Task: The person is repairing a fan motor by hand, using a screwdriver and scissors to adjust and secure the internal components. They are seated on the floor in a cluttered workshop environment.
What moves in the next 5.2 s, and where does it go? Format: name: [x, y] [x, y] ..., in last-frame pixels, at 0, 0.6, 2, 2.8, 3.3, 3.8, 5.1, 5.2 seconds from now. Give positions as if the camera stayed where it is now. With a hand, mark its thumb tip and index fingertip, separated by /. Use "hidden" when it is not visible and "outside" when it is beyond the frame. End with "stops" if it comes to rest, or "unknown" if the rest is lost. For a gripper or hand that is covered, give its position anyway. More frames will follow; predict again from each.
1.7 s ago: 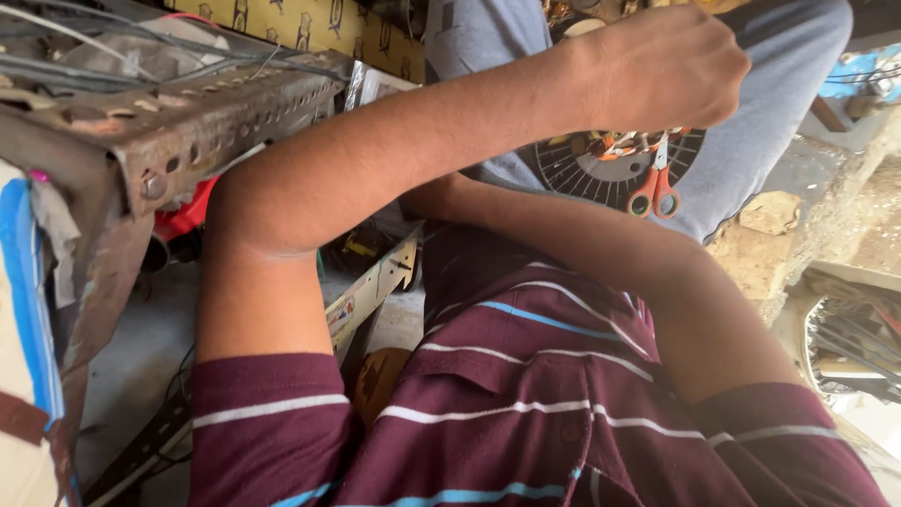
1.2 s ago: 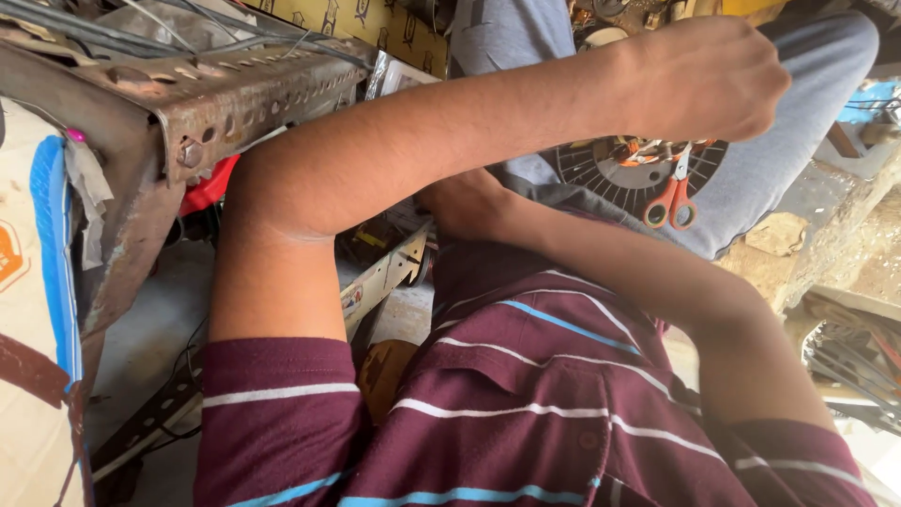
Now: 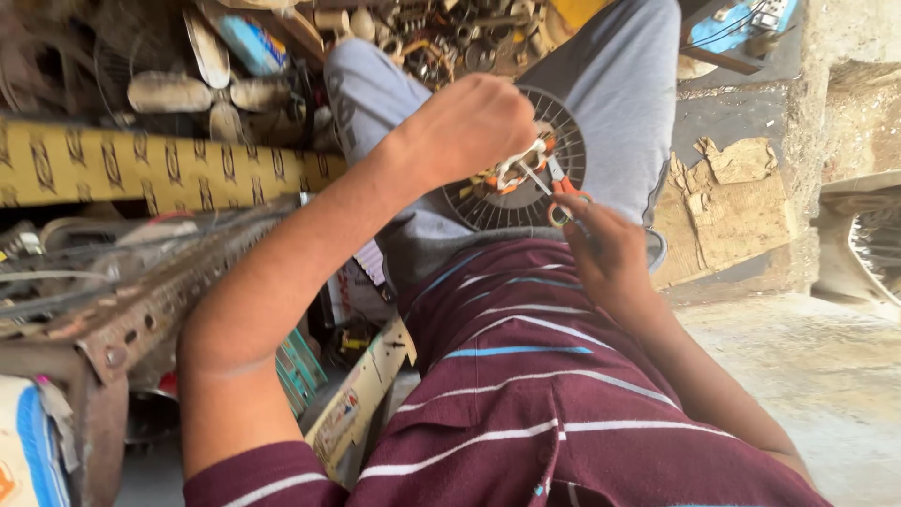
blue-handled screwdriver: [555, 197] [556, 175] [517, 182] [533, 161] [520, 182] [529, 187] [530, 164] [525, 169]
right hand: [569, 226]/[560, 194] [559, 184]/[547, 162] [515, 205]/[510, 192] [537, 173]/[530, 168] [516, 193]/[517, 183] [517, 189]/[519, 183] [535, 165]/[528, 168] [527, 176]/[521, 177]

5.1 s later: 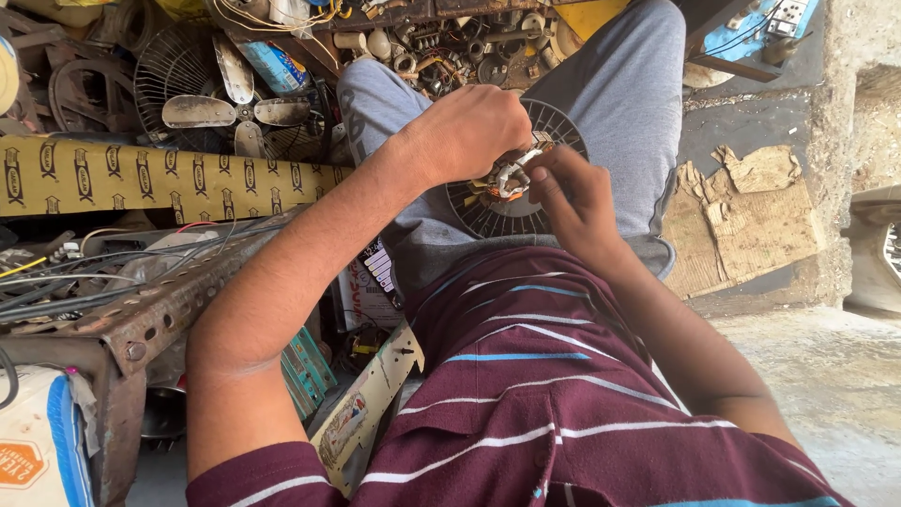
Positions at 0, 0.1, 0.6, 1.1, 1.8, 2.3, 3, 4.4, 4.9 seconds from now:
small fan motor with copper windings: [512, 169] [516, 167] [514, 172] [518, 168] [517, 167] [518, 169] [514, 171] [502, 161] [489, 155]
blue-handled screwdriver: [529, 172] [524, 177] [526, 174] [514, 175] [506, 180] [506, 187] [505, 187] [617, 201] [549, 155]
left hand: [499, 134]/[505, 147] [498, 135]/[501, 148] [495, 134]/[498, 143] [491, 136]/[493, 148] [490, 141]/[496, 147] [490, 142]/[498, 146] [494, 138]/[497, 146] [475, 144]/[493, 139] [504, 167]/[458, 119]
right hand: [534, 173]/[528, 176] [525, 184]/[520, 185] [516, 199]/[516, 203] [505, 205]/[504, 203] [512, 201]/[514, 205] [508, 206]/[518, 227] [505, 220]/[515, 225] [615, 244]/[631, 256] [570, 197]/[572, 194]

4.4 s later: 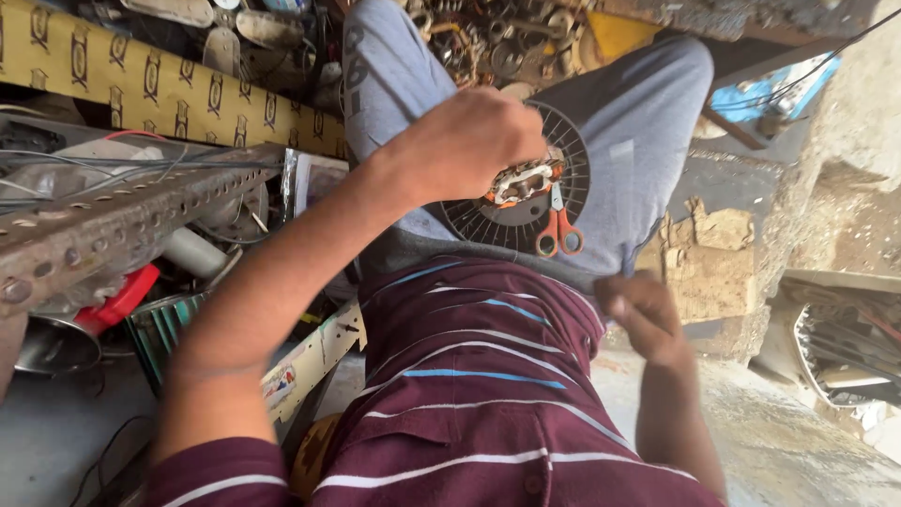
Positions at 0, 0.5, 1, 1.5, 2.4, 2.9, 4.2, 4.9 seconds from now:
small fan motor with copper windings: [524, 177] [511, 166] [511, 157] [510, 156] [498, 168] [523, 188] [524, 195] [525, 196]
blue-handled screwdriver: [625, 263] [568, 182] [558, 164] [557, 175] [557, 175] [576, 203] [554, 244] [521, 216]
orange-handled scissors: [558, 223] [558, 223] [558, 223] [558, 222] [551, 230] [559, 243] stops
left hand: [501, 148]/[523, 150] [522, 183]/[493, 114] [516, 164]/[482, 103] [521, 171]/[483, 104] [508, 168]/[480, 114] [513, 143]/[512, 155] [509, 145]/[492, 160] [515, 154]/[500, 166]
right hand: [607, 306]/[616, 321] [574, 234]/[576, 231] [570, 197]/[572, 183] [556, 237]/[563, 221] [550, 256]/[565, 234] [574, 219]/[591, 187] [574, 270]/[566, 248] [520, 233]/[516, 222]

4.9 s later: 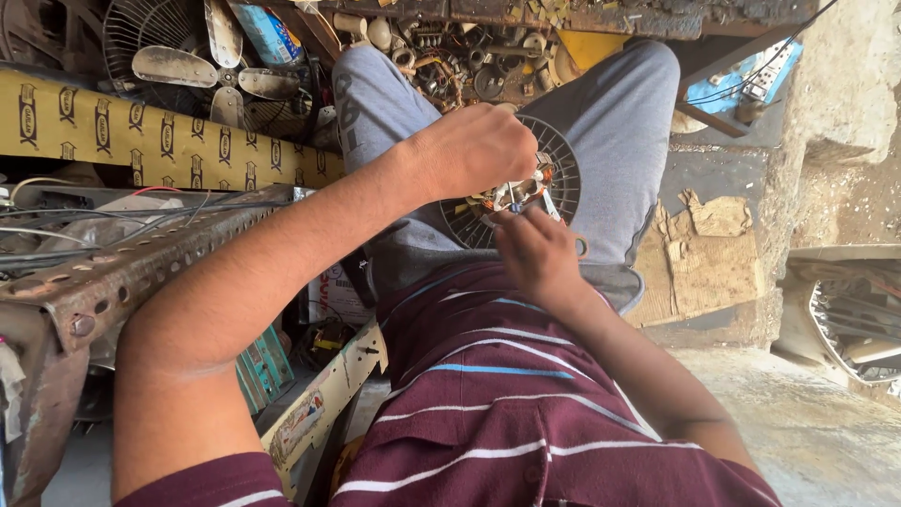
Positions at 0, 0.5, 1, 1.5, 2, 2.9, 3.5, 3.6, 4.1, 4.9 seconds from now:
blue-handled screwdriver: [514, 204] [519, 199] [517, 197] [517, 198] [515, 194] [512, 193] [519, 194] [516, 193] [506, 193] [585, 239]
left hand: [501, 153]/[489, 166] [505, 152]/[493, 160] [498, 150]/[487, 159] [498, 143]/[484, 159] [501, 144]/[487, 159] [502, 146]/[488, 157] [501, 142]/[488, 155] [500, 145]/[490, 155] [503, 151]/[494, 155] [493, 159]/[519, 154]
right hand: [517, 222]/[511, 212] [529, 207]/[522, 213] [509, 214]/[516, 218] [505, 212]/[508, 213] [503, 208]/[502, 206] [509, 207]/[505, 199] [511, 218]/[510, 212] [515, 211]/[514, 204] [502, 208]/[502, 202] [588, 271]/[584, 260]

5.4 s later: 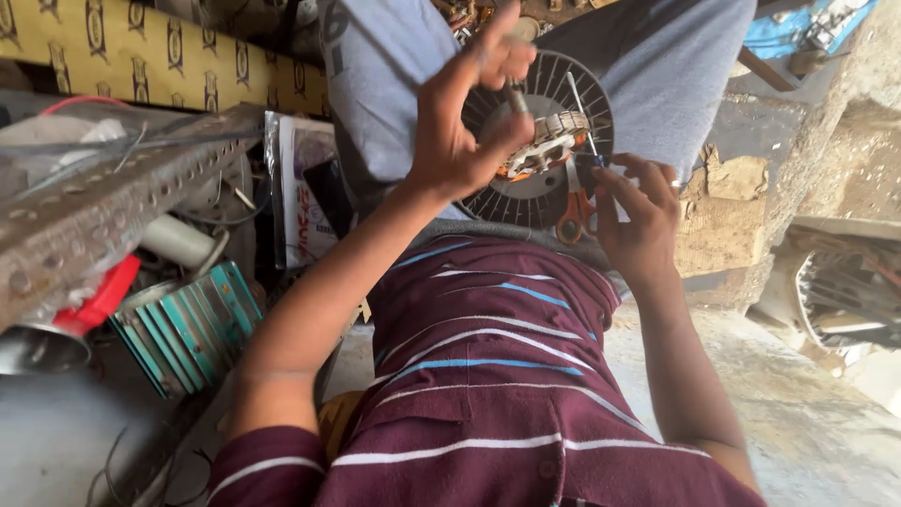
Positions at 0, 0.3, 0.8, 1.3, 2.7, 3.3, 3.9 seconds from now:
small fan motor with copper windings: [541, 145] [520, 139] [509, 131] [501, 127] [521, 140] [518, 145] [522, 152]
blue-handled screwdriver: [588, 138] [567, 135] stops
orange-handled scissors: [577, 206] [577, 206] [579, 200] [603, 206] [579, 180] [577, 187] [568, 185]
left hand: [517, 125]/[504, 31] [472, 114]/[457, 31] [542, 146]/[486, 73] [537, 128]/[489, 70] [543, 142]/[508, 123] [540, 144]/[499, 129] [541, 154]/[499, 140]
right hand: [602, 189]/[597, 170] [611, 195]/[611, 183] [564, 227]/[583, 185] [581, 216]/[592, 202] [555, 214]/[574, 212] [562, 221]/[577, 200] [562, 225]/[559, 209]

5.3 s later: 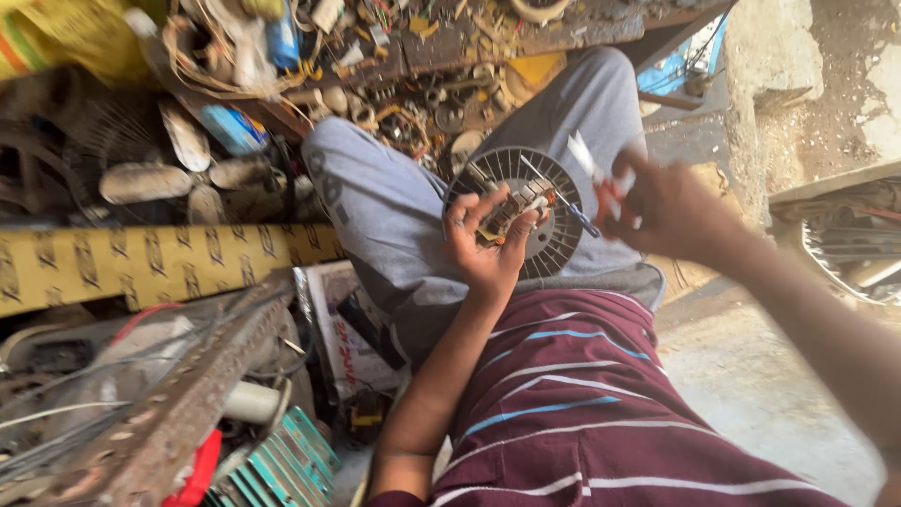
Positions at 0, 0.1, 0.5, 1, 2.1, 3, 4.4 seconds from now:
small fan motor with copper windings: [514, 211] [517, 205] [538, 211] [523, 210] [526, 199] [513, 203] [507, 207]
blue-handled screwdriver: [562, 199] [562, 199] [562, 199] [562, 199] [562, 199] [602, 132] [560, 171]
orange-handled scissors: [602, 186] [588, 216] [580, 248] stops
left hand: [529, 214]/[481, 198] [525, 212]/[480, 189] [521, 195]/[507, 190] [515, 197]/[498, 191] [535, 197]/[518, 195] [541, 204]/[493, 194] [542, 208]/[499, 208]
right hand: [599, 220]/[617, 190] [585, 235]/[600, 227] [584, 269]/[588, 265] [544, 214]/[528, 198] [572, 176]/[551, 158] [646, 43]/[627, 97] [602, 78]/[590, 119]

